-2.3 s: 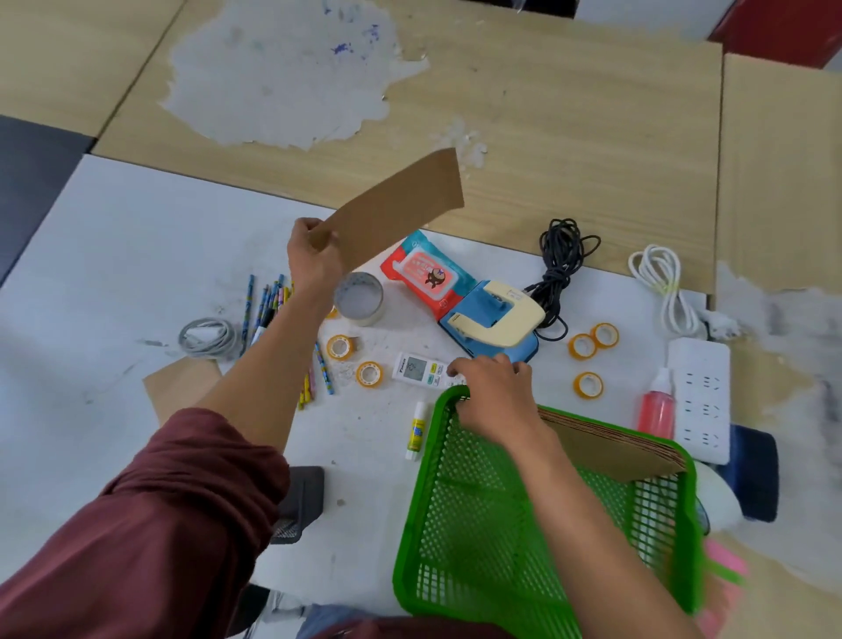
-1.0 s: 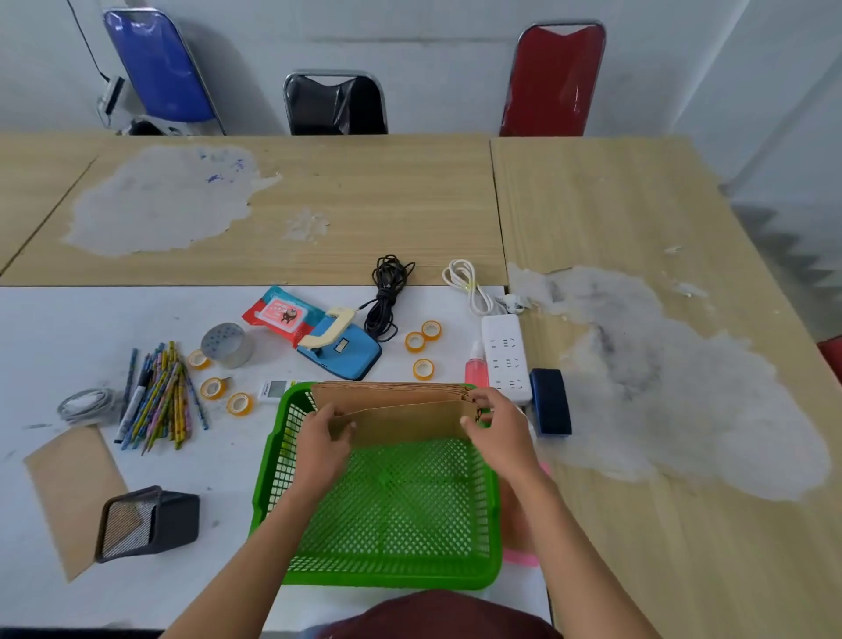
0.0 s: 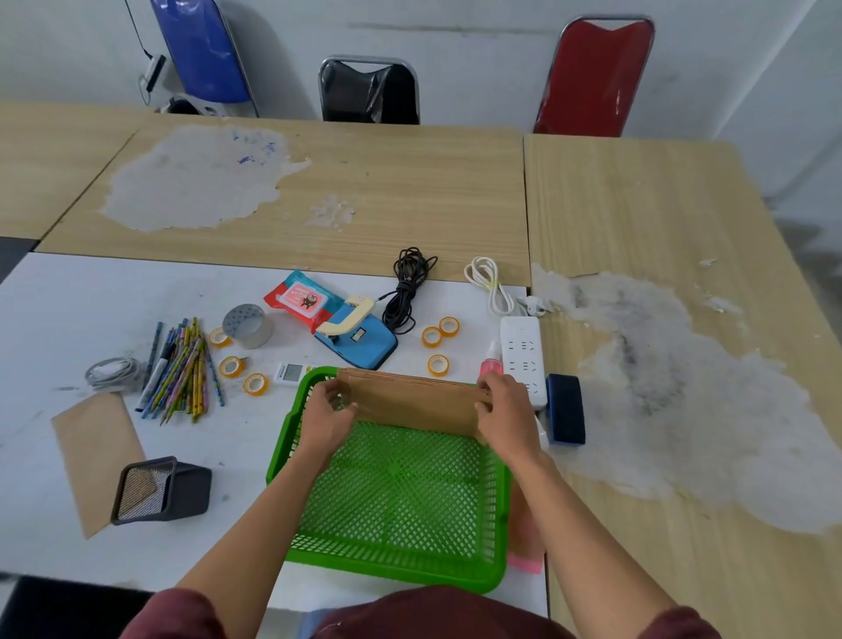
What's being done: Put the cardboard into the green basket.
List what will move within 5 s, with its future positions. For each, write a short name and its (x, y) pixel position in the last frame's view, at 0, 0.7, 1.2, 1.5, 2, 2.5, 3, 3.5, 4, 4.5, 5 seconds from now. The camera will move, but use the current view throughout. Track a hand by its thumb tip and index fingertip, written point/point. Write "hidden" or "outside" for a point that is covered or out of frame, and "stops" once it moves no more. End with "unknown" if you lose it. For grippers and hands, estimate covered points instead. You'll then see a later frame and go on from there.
brown cardboard sheet: (101, 457) (101, 457) (101, 457) (123, 449) (134, 448) (91, 465) (337, 403) (417, 422) (413, 415) hidden hidden
black mesh pen holder: (160, 491) (160, 491) (147, 493) (160, 487) (184, 469) (170, 476) (180, 477) stops
left hand: (357, 408)/(340, 382) (234, 429)/(238, 424) (94, 514)/(83, 509) (115, 501)/(54, 511) (124, 493)/(112, 499) (50, 532)/(33, 504) (261, 474)/(262, 460) (353, 434)/(356, 425) (370, 417)/(338, 396) (374, 403)/(342, 386) (373, 394)/(344, 383)
right hand: (480, 404)/(476, 388) (282, 451)/(279, 426) (125, 529)/(124, 461) (141, 515)/(120, 471) (161, 497)/(150, 457) (144, 512)/(143, 438) (392, 398)/(394, 387) (473, 436)/(483, 429) (481, 434)/(500, 402) (482, 419)/(483, 401) (471, 420)/(470, 385)

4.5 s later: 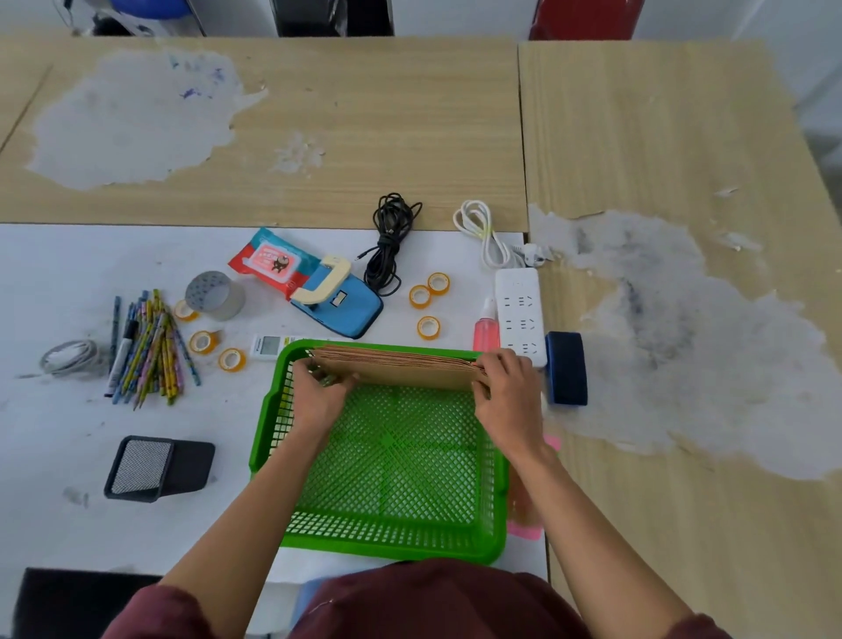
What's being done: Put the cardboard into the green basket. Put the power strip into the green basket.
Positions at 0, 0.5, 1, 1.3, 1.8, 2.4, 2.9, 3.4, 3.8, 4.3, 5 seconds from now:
stack of brown cardboard sheets: (399, 368) (400, 362) (405, 364) (406, 365) (402, 368) (399, 372) (414, 376) (412, 366) (412, 365) (411, 376) (411, 376)
white power strip with cord: (520, 316) (520, 316) (520, 316) (520, 316) (520, 316) (520, 316) (520, 316) (518, 310) (522, 300) (531, 278) (509, 351)
left hand: (360, 377)/(323, 360) (358, 367)/(326, 355) (354, 382)/(334, 356) (352, 379)/(331, 353) (345, 383)/(330, 350) (349, 375)/(320, 346) (442, 394)/(458, 317) (430, 363)/(442, 356) (434, 369)/(447, 349) (441, 351)/(438, 310) (397, 260)/(409, 232)
right hand: (477, 387)/(478, 368) (465, 388)/(464, 350) (461, 382)/(463, 347) (462, 378)/(463, 345) (455, 379)/(459, 344) (450, 390)/(461, 346) (507, 351)/(514, 344) (504, 322)/(535, 308) (499, 314)/(544, 281) (533, 283)/(568, 264) (493, 439)/(565, 377)

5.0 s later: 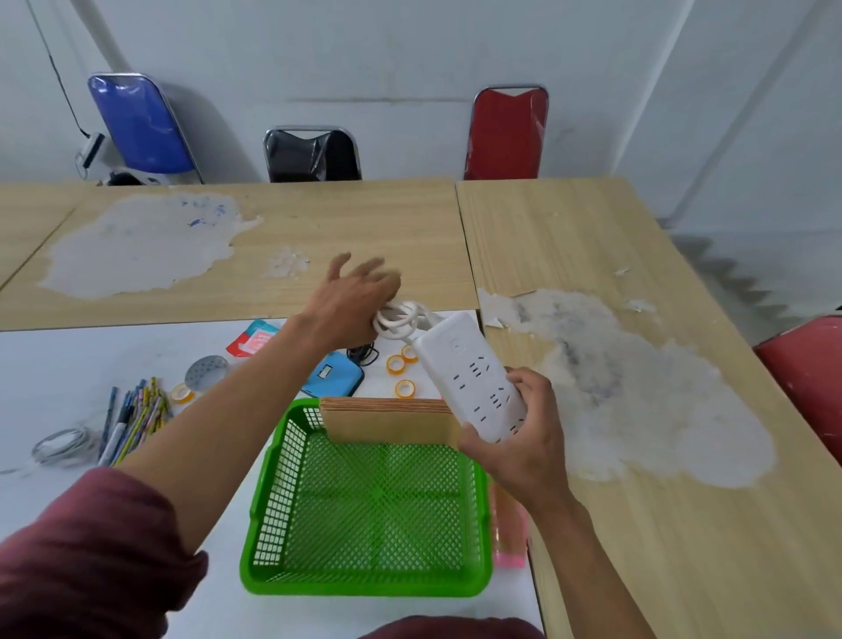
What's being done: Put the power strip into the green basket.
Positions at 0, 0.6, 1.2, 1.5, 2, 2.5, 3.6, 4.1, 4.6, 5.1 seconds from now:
white power strip with cord: (470, 377) (452, 438) (427, 513) (430, 514) (429, 483) (379, 484) (379, 513) (385, 496) (369, 533) (337, 556)
left hand: (380, 316)/(387, 295) (414, 365)/(404, 376) (411, 419)/(410, 408) (409, 426)/(410, 413) (387, 419)/(381, 404) (318, 472)/(306, 448) (310, 490)/(306, 469) (306, 484)/(292, 467) (296, 491)/(286, 483) (310, 459)/(311, 457)
right hand: (463, 431)/(506, 376) (419, 466)/(482, 413) (424, 509)/(437, 488) (432, 511)/(433, 485) (435, 483)/(448, 441) (358, 479)/(365, 433) (325, 509)/(363, 485) (352, 515)/(364, 471) (329, 532)/(354, 489) (304, 535)/(351, 499)

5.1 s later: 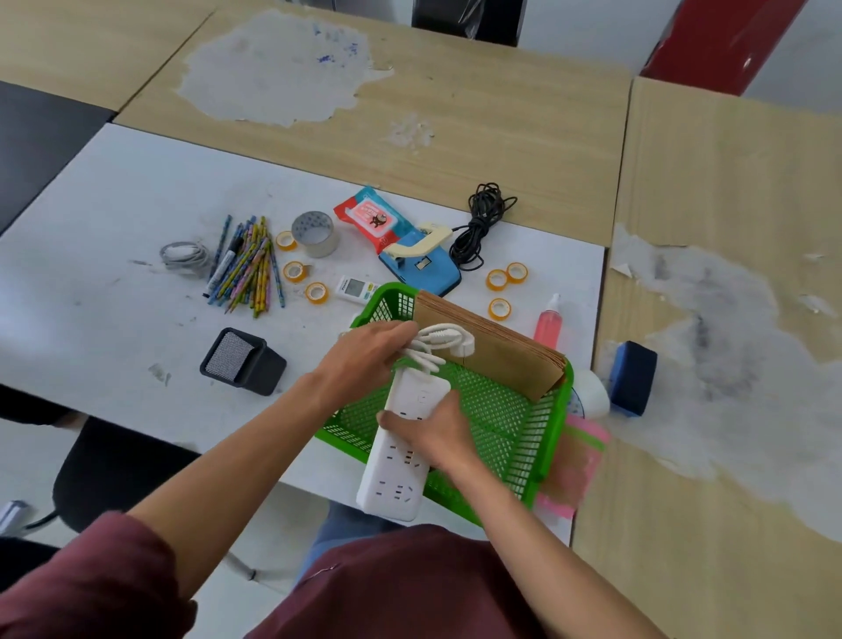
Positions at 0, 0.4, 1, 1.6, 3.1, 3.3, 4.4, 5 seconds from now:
white power strip with cord: (404, 444) (407, 434) (406, 405) (414, 404) (408, 364) (421, 361) (383, 383) (353, 396)
left hand: (400, 348)/(402, 348) (410, 348)/(429, 338) (390, 326)/(403, 299) (393, 320)/(401, 285) (384, 323)/(418, 308) (389, 249)/(416, 312) (417, 316)/(459, 301) (400, 345)/(431, 343)
right hand: (379, 415)/(425, 398) (391, 394)/(425, 397) (401, 365)/(440, 383) (394, 367)/(448, 376) (371, 366)/(443, 315) (382, 376)/(435, 322) (360, 357)/(410, 342) (370, 359)/(376, 368)

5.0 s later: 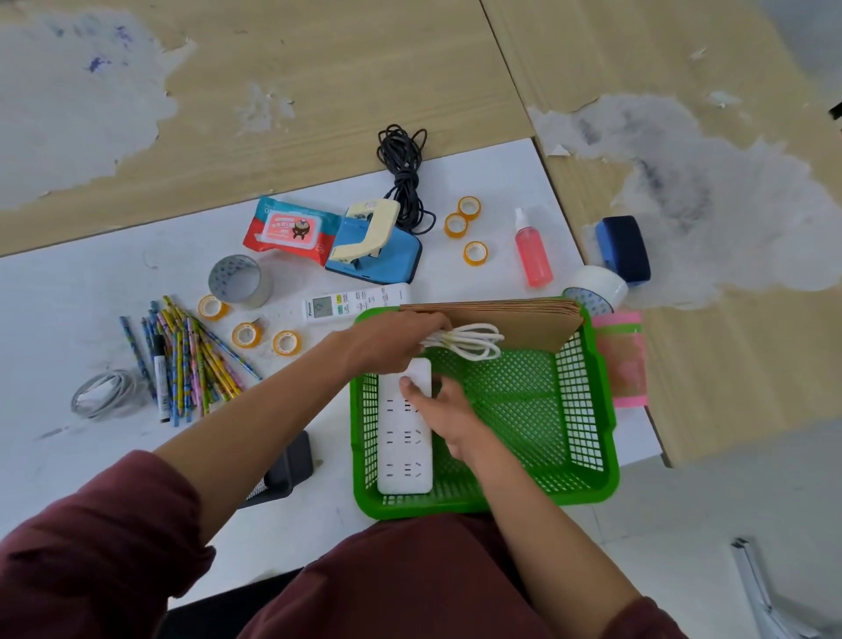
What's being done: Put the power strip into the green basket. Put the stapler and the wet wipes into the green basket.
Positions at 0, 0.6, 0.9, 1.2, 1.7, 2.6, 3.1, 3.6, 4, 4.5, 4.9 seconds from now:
blue and cream stapler (hole punch): (374, 244) (374, 244) (374, 244) (374, 244) (374, 244) (374, 244) (374, 244) (374, 244) (374, 244) (373, 239) (402, 215)
left hand: (419, 349)/(447, 328) (400, 350)/(407, 342) (397, 357)/(354, 319) (389, 337)/(366, 326) (386, 328)/(370, 322) (386, 356)/(364, 331) (389, 357)/(366, 330) (369, 365)/(357, 334) (359, 385)/(343, 343) (349, 385)/(344, 343) (362, 371)/(330, 328)
right hand: (398, 380)/(405, 383) (415, 366)/(439, 335) (402, 361)/(400, 331) (398, 345)/(396, 335) (411, 346)/(404, 330) (370, 441)/(426, 391) (376, 447)/(426, 391) (391, 390)/(416, 351) (360, 287)/(352, 253) (382, 258)/(372, 229) (444, 183)/(443, 208)

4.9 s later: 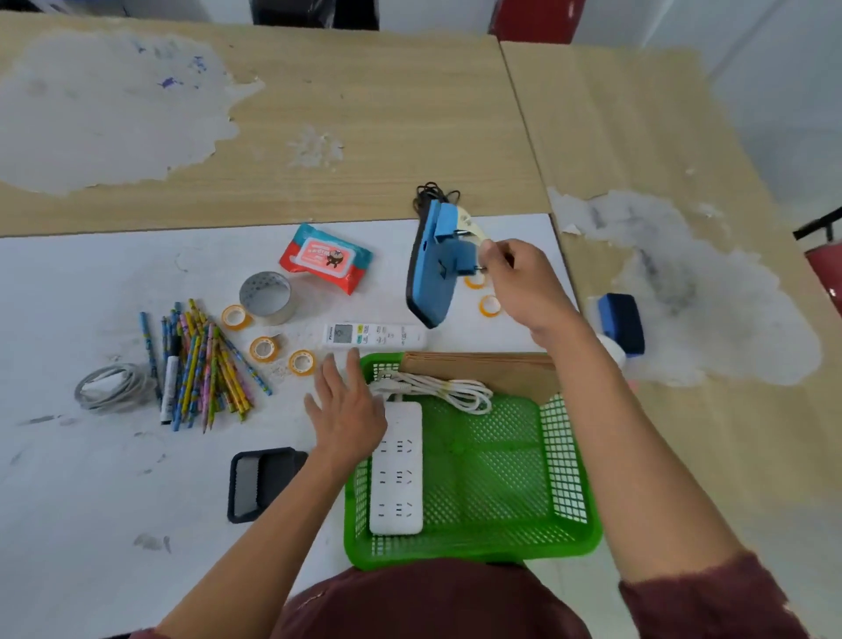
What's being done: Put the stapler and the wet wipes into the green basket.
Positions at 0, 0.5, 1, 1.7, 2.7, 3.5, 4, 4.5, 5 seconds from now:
blue and cream stapler (hole punch): (441, 261) (524, 427) (518, 444) (529, 450) (493, 413) (455, 423) stops
red and teal wet wipes pack: (326, 257) (326, 257) (326, 257) (326, 257) (326, 257) (326, 257) (317, 254) (340, 271) (431, 414)
left hand: (376, 399)/(352, 353) (456, 432)/(470, 388) (454, 400)/(468, 382) (449, 400)/(492, 386) (436, 407)/(455, 377) (367, 364)/(372, 360) (364, 364)/(369, 362) (366, 364)/(369, 360) (419, 378)/(430, 383)
right hand: (490, 240)/(482, 261) (552, 425)/(556, 426) (544, 414)/(547, 423) (568, 429)/(560, 422) (520, 371)/(518, 382) (349, 289)/(349, 285) (333, 295)/(333, 258) (334, 297)/(369, 272) (400, 442)/(437, 405)

